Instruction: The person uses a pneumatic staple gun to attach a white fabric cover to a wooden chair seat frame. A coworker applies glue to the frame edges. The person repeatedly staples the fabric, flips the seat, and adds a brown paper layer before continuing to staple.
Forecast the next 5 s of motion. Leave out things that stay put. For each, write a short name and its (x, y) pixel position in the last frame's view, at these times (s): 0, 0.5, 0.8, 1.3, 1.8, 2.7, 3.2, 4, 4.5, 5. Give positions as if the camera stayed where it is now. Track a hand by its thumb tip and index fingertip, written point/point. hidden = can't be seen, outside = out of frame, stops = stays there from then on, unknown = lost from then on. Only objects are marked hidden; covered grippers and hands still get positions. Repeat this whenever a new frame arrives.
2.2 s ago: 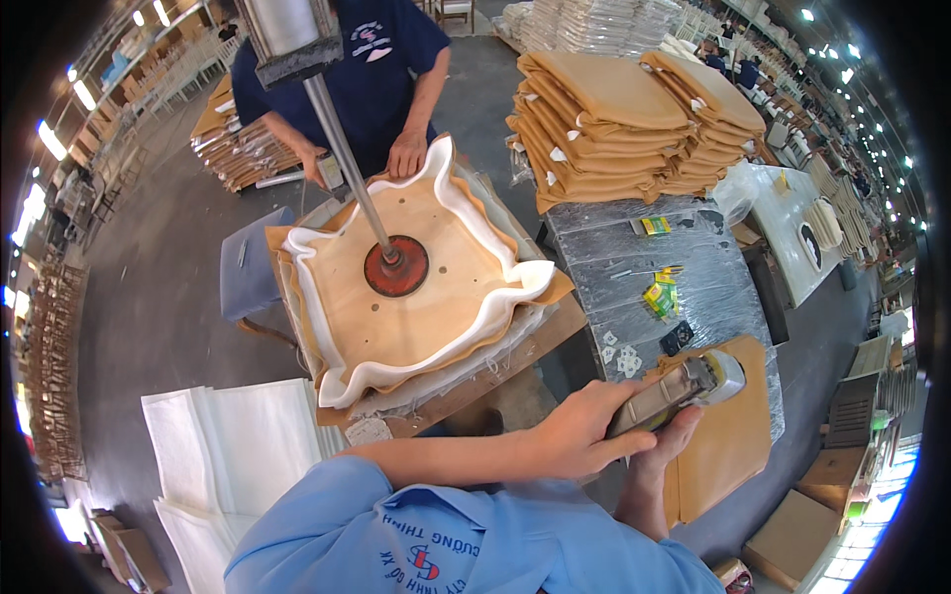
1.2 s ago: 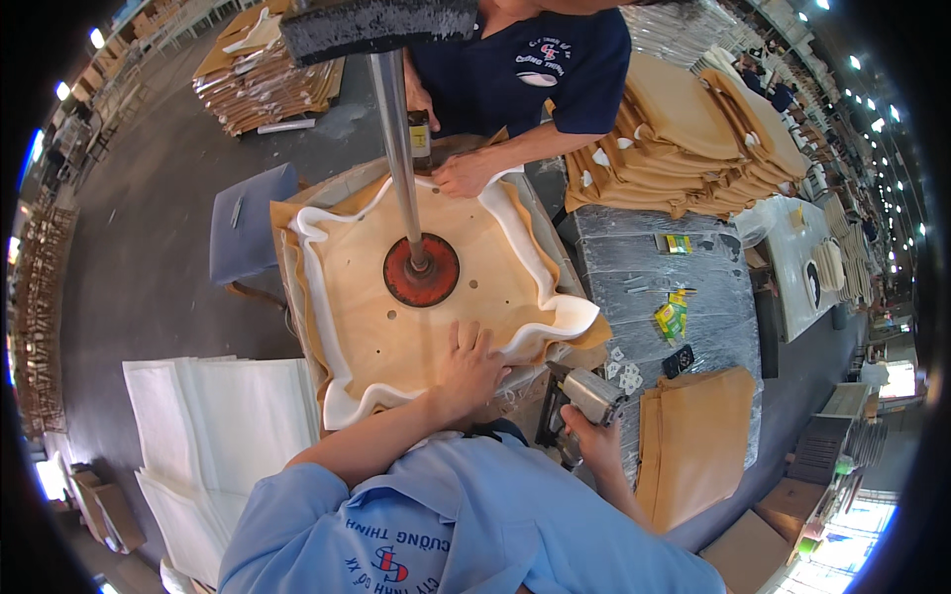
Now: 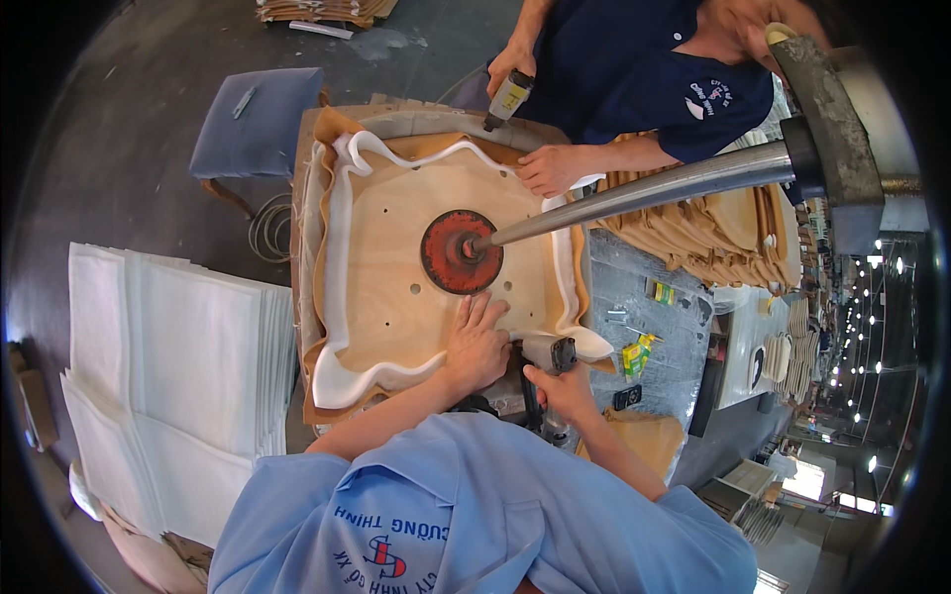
grey pneumatic staple gun: (544, 367) (542, 365) (542, 360) (544, 355) (542, 353) (476, 396) (472, 392) (538, 399) (550, 363) (548, 358)
wooden seat panel with white padding and tan cover: (452, 267) (450, 265) (450, 268) (456, 284) (452, 274) (428, 249) (426, 250) (473, 275) (464, 261) (463, 258)
left hand: (509, 349)/(504, 342) (511, 351)/(505, 345) (511, 349)/(507, 341) (419, 405)/(416, 384) (438, 386)/(427, 377) (443, 365)/(436, 363) (438, 370)/(436, 367) (500, 356)/(491, 336) (511, 342)/(507, 336) (509, 347)/(504, 342)
right hand: (527, 368)/(534, 371) (527, 367)/(534, 368) (524, 362)/(533, 366) (521, 354)/(530, 352) (517, 358)/(530, 351) (453, 398)/(459, 399) (445, 395)/(456, 396) (522, 388)/(524, 391) (530, 361)/(535, 365) (523, 357)/(533, 353)

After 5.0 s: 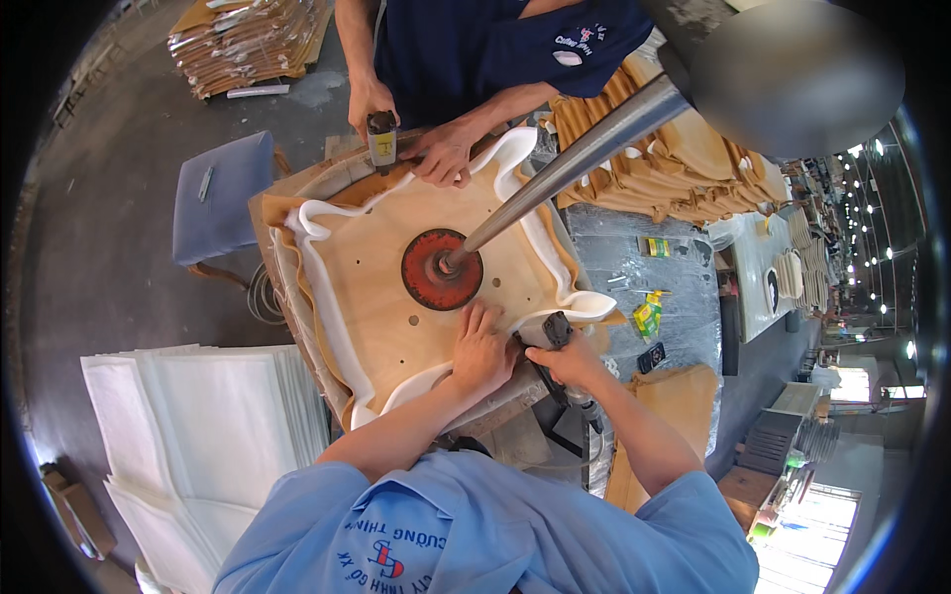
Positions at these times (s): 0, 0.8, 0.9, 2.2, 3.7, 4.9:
grey pneumatic staple gun: (551, 346) (543, 359) (542, 360) (529, 365) (518, 369) (515, 372)
left hand: (511, 346)/(505, 342) (502, 355)/(495, 352) (502, 355)/(495, 353) (493, 360)/(487, 356) (469, 361)/(468, 358) (467, 371)/(456, 326)
right hand: (526, 352)/(536, 344) (524, 366)/(532, 363) (523, 369)/(531, 366) (512, 375)/(524, 374) (498, 379)/(511, 382) (492, 382)/(506, 386)

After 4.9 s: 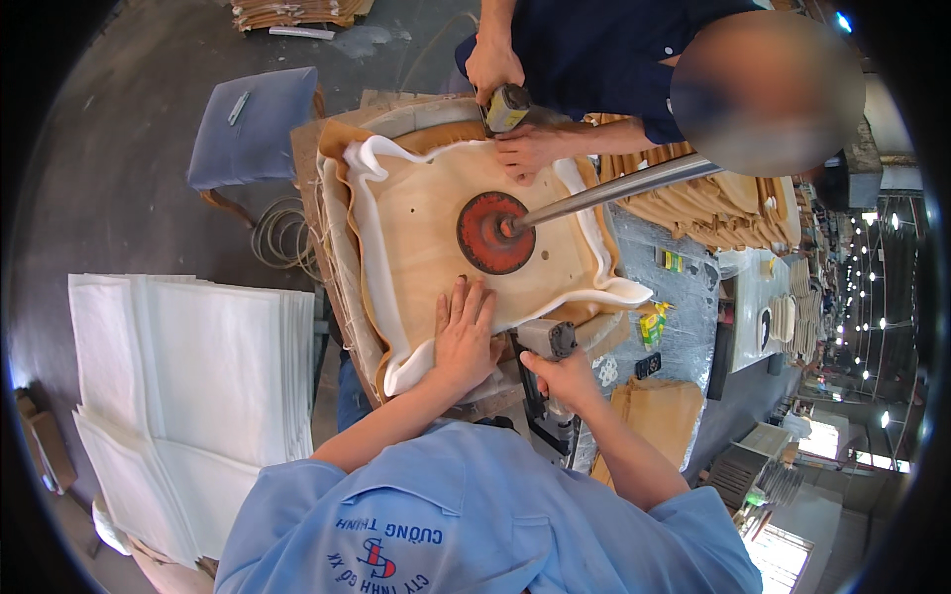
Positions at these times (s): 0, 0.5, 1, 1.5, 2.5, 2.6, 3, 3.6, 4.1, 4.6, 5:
grey pneumatic staple gun: (544, 350) (535, 360) (527, 373) (576, 335) (550, 386) (536, 396) (527, 405) (503, 431) (562, 398) (559, 390) (572, 385)
left hand: (494, 342)/(493, 295) (488, 343)/(486, 295) (349, 327)/(333, 294) (392, 350)/(364, 295) (373, 338)/(369, 300) (368, 332)/(372, 302) (379, 352)/(389, 322) (411, 355)/(427, 335) (459, 382)/(463, 363) (528, 358)/(522, 345) (532, 355)/(527, 348)
right hand: (520, 357)/(532, 364) (512, 372)/(521, 368) (505, 379)/(526, 351) (551, 333)/(557, 338) (530, 377)/(533, 378) (514, 388)/(518, 388) (512, 394)/(517, 392) (484, 424)/(496, 416) (547, 386)/(550, 387) (543, 388)/(545, 386) (555, 384)/(556, 384)

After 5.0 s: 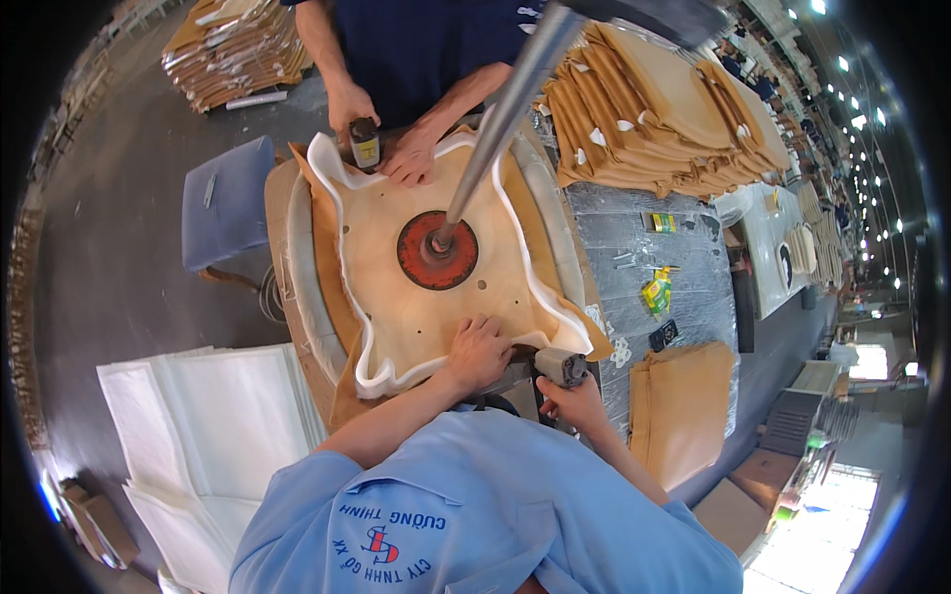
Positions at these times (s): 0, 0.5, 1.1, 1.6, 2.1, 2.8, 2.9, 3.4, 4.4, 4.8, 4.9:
grey pneumatic staple gun: (557, 376) (550, 354) (544, 350) (547, 348) (539, 338) (492, 379) (489, 376) (484, 372) (548, 348) stops
left hand: (510, 354)/(505, 349) (514, 348)/(509, 345) (513, 350)/(508, 344) (491, 360)/(484, 349) (450, 378)/(440, 370) (453, 362)/(446, 363) (453, 362)/(447, 363) (453, 364)/(450, 360) (510, 340)/(509, 333) stops
right hand: (537, 379)/(542, 378) (534, 356)/(539, 362) (525, 352)/(532, 358) (516, 350)/(529, 356) (513, 346)/(528, 340) (470, 382)/(481, 389) (466, 381)/(478, 389) (456, 372)/(471, 379) (525, 350)/(533, 352) stops

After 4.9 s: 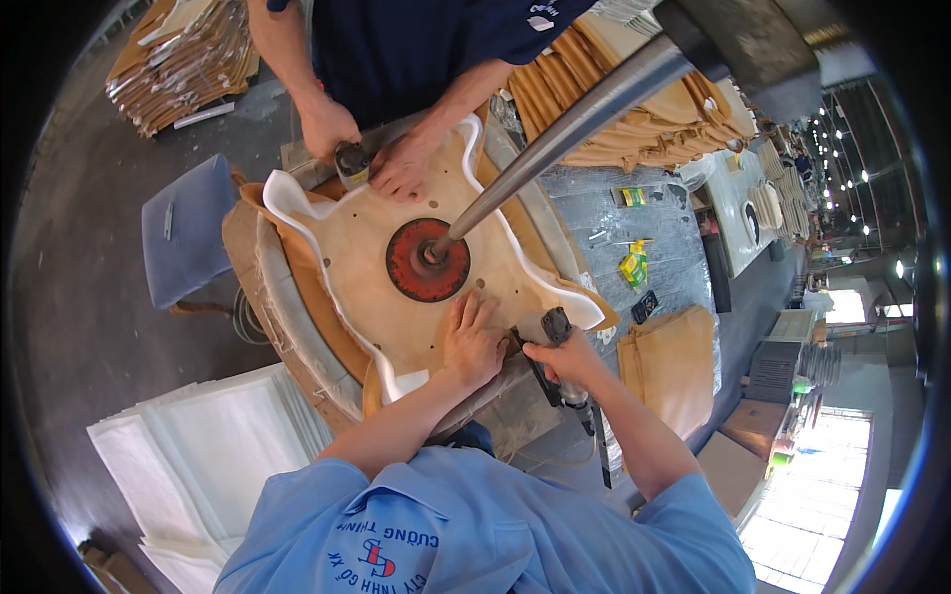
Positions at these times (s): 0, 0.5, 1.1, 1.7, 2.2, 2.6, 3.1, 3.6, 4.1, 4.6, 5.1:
grey pneumatic staple gun: (548, 342) (545, 348) (526, 358) (519, 359) (513, 363) (506, 366) (508, 372) (523, 397) (575, 401) (595, 410) (588, 397)
left hand: (505, 343)/(504, 336) (501, 348)/(497, 341) (491, 349)/(486, 336) (484, 349)/(480, 344) (477, 353)/(475, 348) (471, 355)/(470, 340) (466, 366)/(463, 322) (473, 421)/(480, 388) (455, 402)/(454, 357) (466, 402)/(463, 360) (489, 398)/(493, 367)
right hand: (524, 350)/(534, 349) (518, 355)/(528, 351) (506, 362)/(516, 359) (500, 363)/(511, 363) (494, 369)/(507, 369) (489, 372)/(504, 374) (488, 374)/(499, 376) (499, 393)/(504, 390) (553, 408)/(566, 384) (575, 403)/(579, 401) (572, 386)/(577, 384)

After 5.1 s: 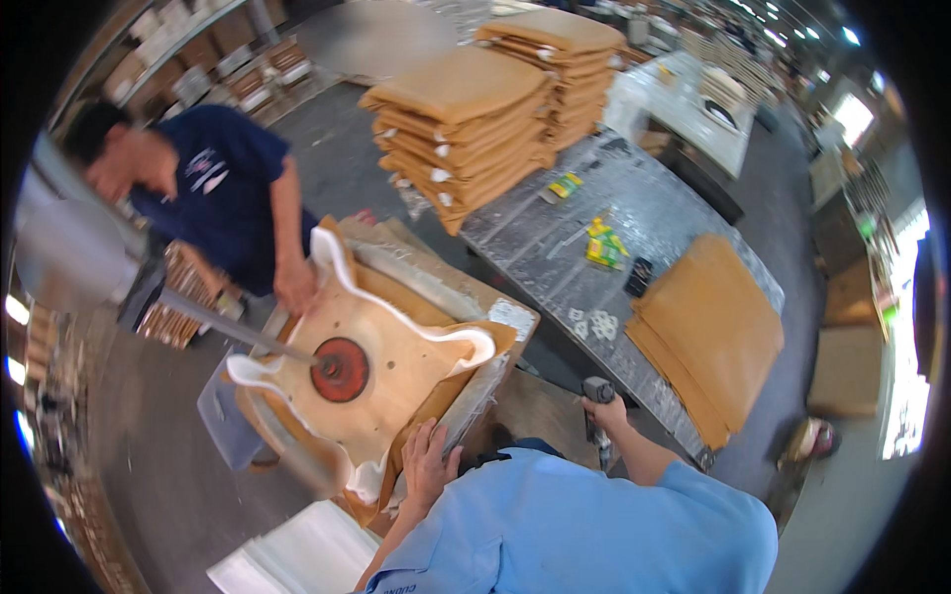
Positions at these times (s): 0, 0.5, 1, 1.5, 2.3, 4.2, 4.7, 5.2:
grey pneumatic staple gun: (597, 404) (615, 347) (593, 311) stops
square rotating seat mould on a board: (385, 377) (385, 377) (385, 377) (385, 377) (385, 377) (369, 362) (363, 371) (364, 369)
tan cover sheet: (712, 330) (712, 330) (712, 330) (712, 330) (715, 319) hidden hidden (721, 233)
left hand: (458, 451)/(444, 423) (468, 446)/(459, 413) (484, 462)/(449, 429) unknown
right hand: (580, 400)/(589, 394) (606, 344)/(611, 341) (586, 312)/(588, 313) (590, 311)/(598, 314) (656, 312)/(657, 313) unknown

